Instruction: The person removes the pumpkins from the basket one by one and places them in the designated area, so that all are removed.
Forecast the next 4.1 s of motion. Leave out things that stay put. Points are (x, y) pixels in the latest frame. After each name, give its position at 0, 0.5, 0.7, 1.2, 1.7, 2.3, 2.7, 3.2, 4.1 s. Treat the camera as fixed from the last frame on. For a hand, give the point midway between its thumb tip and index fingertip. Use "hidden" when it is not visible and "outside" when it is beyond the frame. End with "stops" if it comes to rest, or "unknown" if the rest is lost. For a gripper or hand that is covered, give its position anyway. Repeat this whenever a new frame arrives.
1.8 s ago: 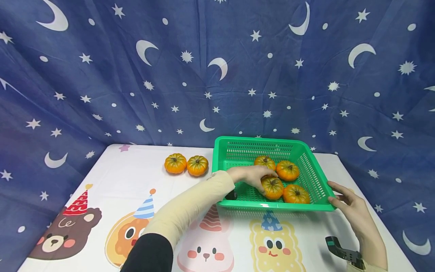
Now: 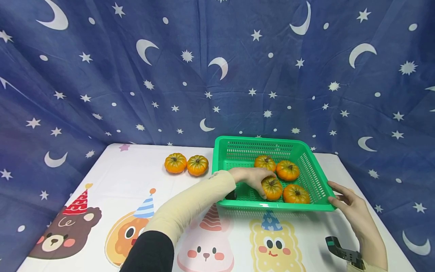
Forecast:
small orange pumpkin: (272, 189) (271, 188) (272, 186) (275, 181) (275, 173) (274, 166) (272, 163) (262, 158) (228, 155)
left hand: (271, 187) (270, 186) (270, 185) (273, 180) (274, 173) (274, 166) (272, 163) (261, 158) (229, 153)

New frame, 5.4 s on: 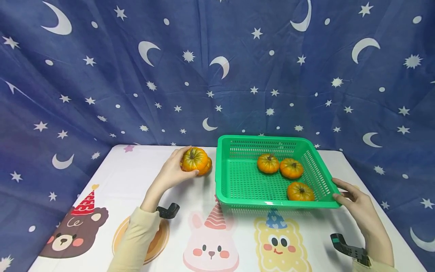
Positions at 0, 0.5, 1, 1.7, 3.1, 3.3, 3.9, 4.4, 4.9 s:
small orange pumpkin: (195, 161) (183, 159) (165, 155) (154, 154) (155, 162) stops
left hand: (194, 159) (182, 158) (164, 154) (153, 154) (154, 161) (155, 161) (154, 161) (151, 159) (146, 156)

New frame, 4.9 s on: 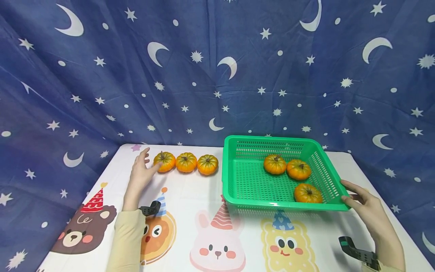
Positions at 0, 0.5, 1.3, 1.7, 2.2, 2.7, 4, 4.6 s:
left hand: (153, 155) (156, 150) (179, 146) (192, 142) (209, 135) (222, 130) (265, 123) (277, 126)

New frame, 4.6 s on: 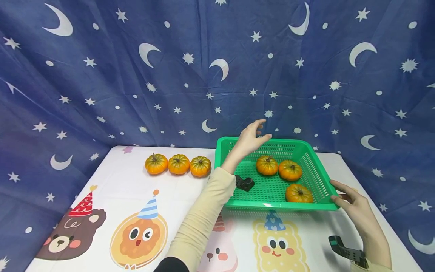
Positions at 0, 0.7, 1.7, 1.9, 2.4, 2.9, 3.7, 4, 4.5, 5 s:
small orange pumpkin: (267, 166) (267, 166) (267, 166) (267, 166) (269, 166) (269, 167) (270, 166) (272, 164) (275, 159) (279, 156)
left hand: (268, 127) (271, 139) (272, 153) (271, 156) (269, 163) (269, 166) (270, 165) (272, 163) (275, 158) (279, 154)

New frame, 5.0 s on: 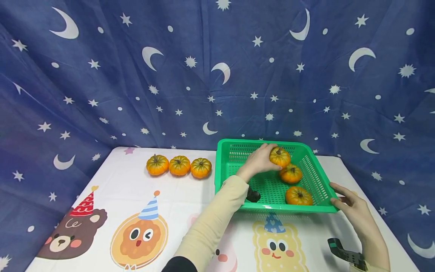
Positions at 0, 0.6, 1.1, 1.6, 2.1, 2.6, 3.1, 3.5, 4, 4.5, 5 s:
small orange pumpkin: (279, 158) (282, 154) (280, 150) (281, 156) (279, 169) (262, 175) (240, 178) (223, 180) (209, 178) (202, 175) (199, 177)
left hand: (279, 156) (282, 152) (280, 148) (281, 153) (279, 167) (263, 173) (240, 177) (223, 179) (209, 176) (201, 174) (198, 175)

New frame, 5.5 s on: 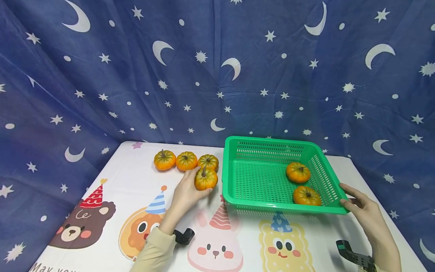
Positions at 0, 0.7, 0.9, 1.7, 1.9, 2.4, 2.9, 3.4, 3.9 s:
left hand: (205, 177) (204, 180) (204, 181) (203, 181) (203, 180) (201, 177) (202, 173) (208, 163) (230, 153)

